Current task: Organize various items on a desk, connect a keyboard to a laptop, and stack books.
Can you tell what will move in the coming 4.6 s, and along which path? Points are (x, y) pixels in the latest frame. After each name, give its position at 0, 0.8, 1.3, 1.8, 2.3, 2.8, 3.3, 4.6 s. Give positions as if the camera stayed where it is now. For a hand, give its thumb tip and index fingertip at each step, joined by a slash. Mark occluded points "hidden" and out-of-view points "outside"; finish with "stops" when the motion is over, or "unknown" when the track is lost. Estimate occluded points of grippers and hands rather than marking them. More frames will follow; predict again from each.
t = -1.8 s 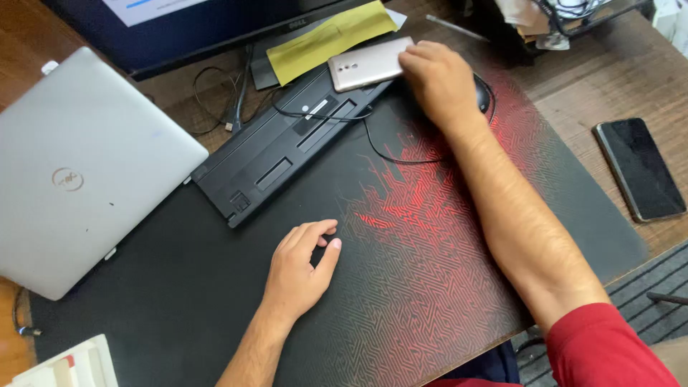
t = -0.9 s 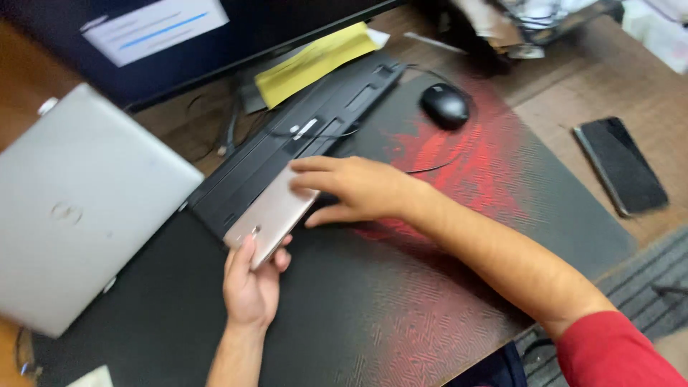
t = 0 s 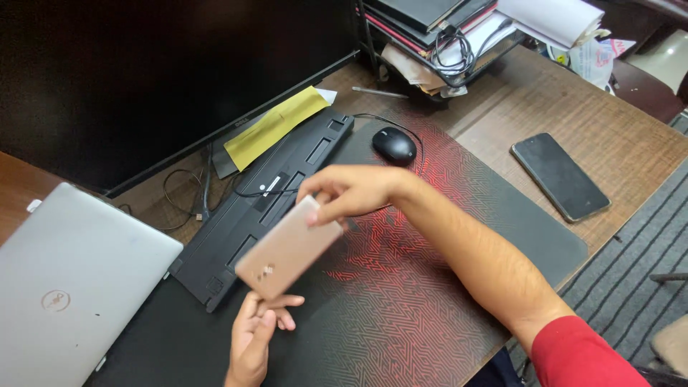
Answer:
rose-gold smartphone: (289, 247) (472, 4) (417, 4) (413, 5) (412, 15) hidden hidden hidden
yellow paper envelope: (276, 127) (276, 127) (276, 127) (276, 127) (276, 127) (276, 127) (276, 127) (296, 138)
left hand: (268, 314)/(278, 288) (315, 308)/(311, 303) (319, 311)/(314, 304) (317, 311)/(313, 304) (318, 311)/(313, 307) stops
right hand: (315, 227)/(302, 221) (508, 2)/(495, 4) outside/(446, 9) (421, 22)/(421, 10) (404, 34)/(403, 15) (395, 36)/(397, 19) (290, 158)/(297, 139) (298, 148)/(302, 134)

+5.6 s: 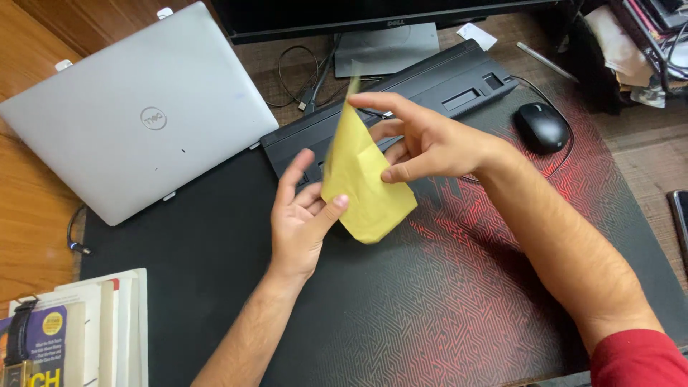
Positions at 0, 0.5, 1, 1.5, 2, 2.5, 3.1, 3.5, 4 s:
yellow paper envelope: (363, 177) (345, 160) (366, 171) (353, 175) (329, 160) (335, 170) (351, 174) (346, 186) (341, 184)
left hand: (341, 200)/(310, 152) (342, 194)/(329, 159) (341, 185)/(335, 175) (348, 194)/(341, 182) (326, 190)/(329, 183) (336, 197)/(326, 187) (339, 187)/(342, 172) (320, 185)/(316, 154) (321, 182)/(321, 153)
right hand: (389, 178)/(353, 103) (374, 184)/(353, 142) (364, 192)/(360, 159) (365, 188)/(359, 175) (374, 149)/(375, 147) (355, 188)/(351, 176) (369, 150)/(369, 142) (380, 156)/(359, 145) (393, 182)/(356, 184)

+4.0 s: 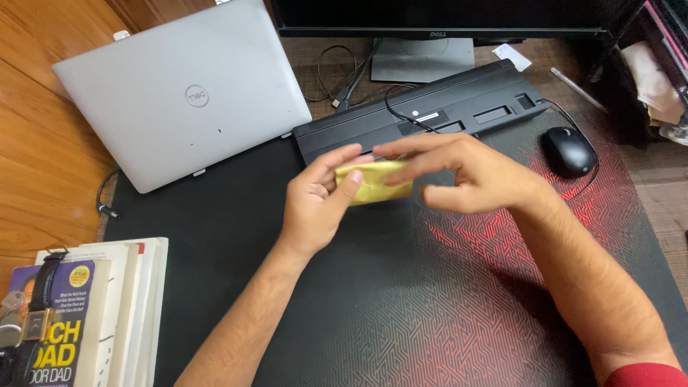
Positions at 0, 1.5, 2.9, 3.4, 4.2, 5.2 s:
yellow paper envelope: (375, 182) (371, 158) outside outside hidden hidden
left hand: (357, 176)/(360, 150) (364, 180)/(359, 172) (381, 205)/(382, 184) stops
right hand: (428, 186)/(393, 182) (412, 149)/(409, 144) outside outside outside outside

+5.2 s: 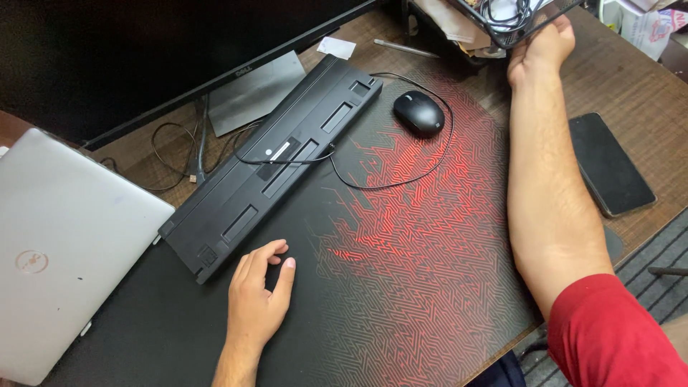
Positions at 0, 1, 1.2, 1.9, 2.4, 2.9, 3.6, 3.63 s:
right hand: (540, 8)/(547, 3) (517, 29)/(528, 16) (518, 36)/(526, 23) (500, 48)/(505, 37) (519, 21)/(521, 13) (522, 48)/(527, 45) (413, 57)/(412, 54) (414, 56)/(413, 53)

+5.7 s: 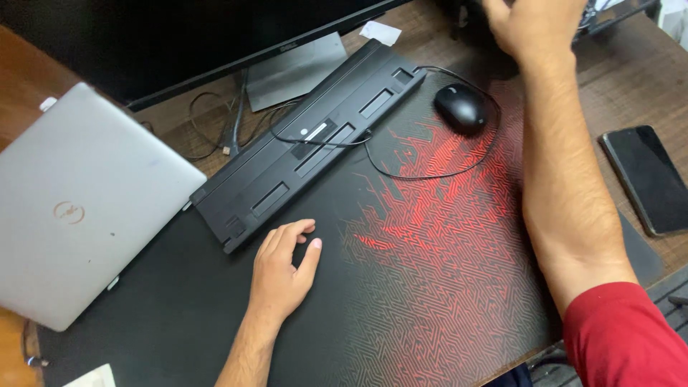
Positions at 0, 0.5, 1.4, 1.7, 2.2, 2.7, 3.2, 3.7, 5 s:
small white paper slip: (381, 32) (381, 32) (381, 32) (377, 33) (381, 31) (397, 42) (319, 92) (312, 223) (403, 71)
left hand: (318, 244)/(311, 224) (318, 244)/(313, 224) (315, 248)/(309, 226) (315, 245)/(311, 229) (316, 242)/(312, 226) (315, 241)/(311, 225) (322, 246)/(313, 226) (290, 246)/(295, 236) (312, 259)/(308, 234)

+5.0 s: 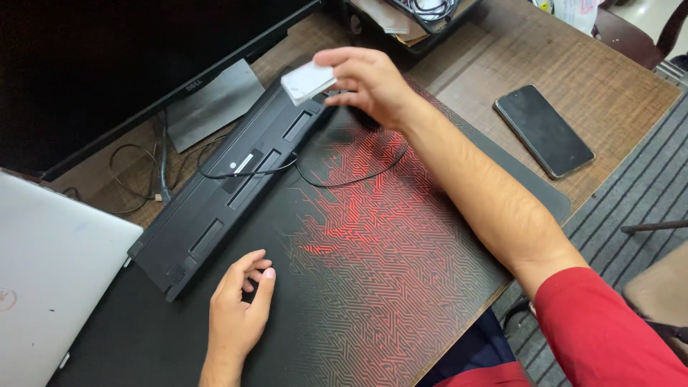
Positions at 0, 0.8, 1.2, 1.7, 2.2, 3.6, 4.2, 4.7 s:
small white paper slip: (307, 82) outside outside outside outside outside outside outside
coiled black cable: (432, 8) (432, 8) (432, 8) (432, 8) (432, 8) (432, 8) outside outside
left hand: (270, 273)/(261, 251) (274, 277)/(266, 257) (346, 183)/(341, 165) outside outside outside outside outside

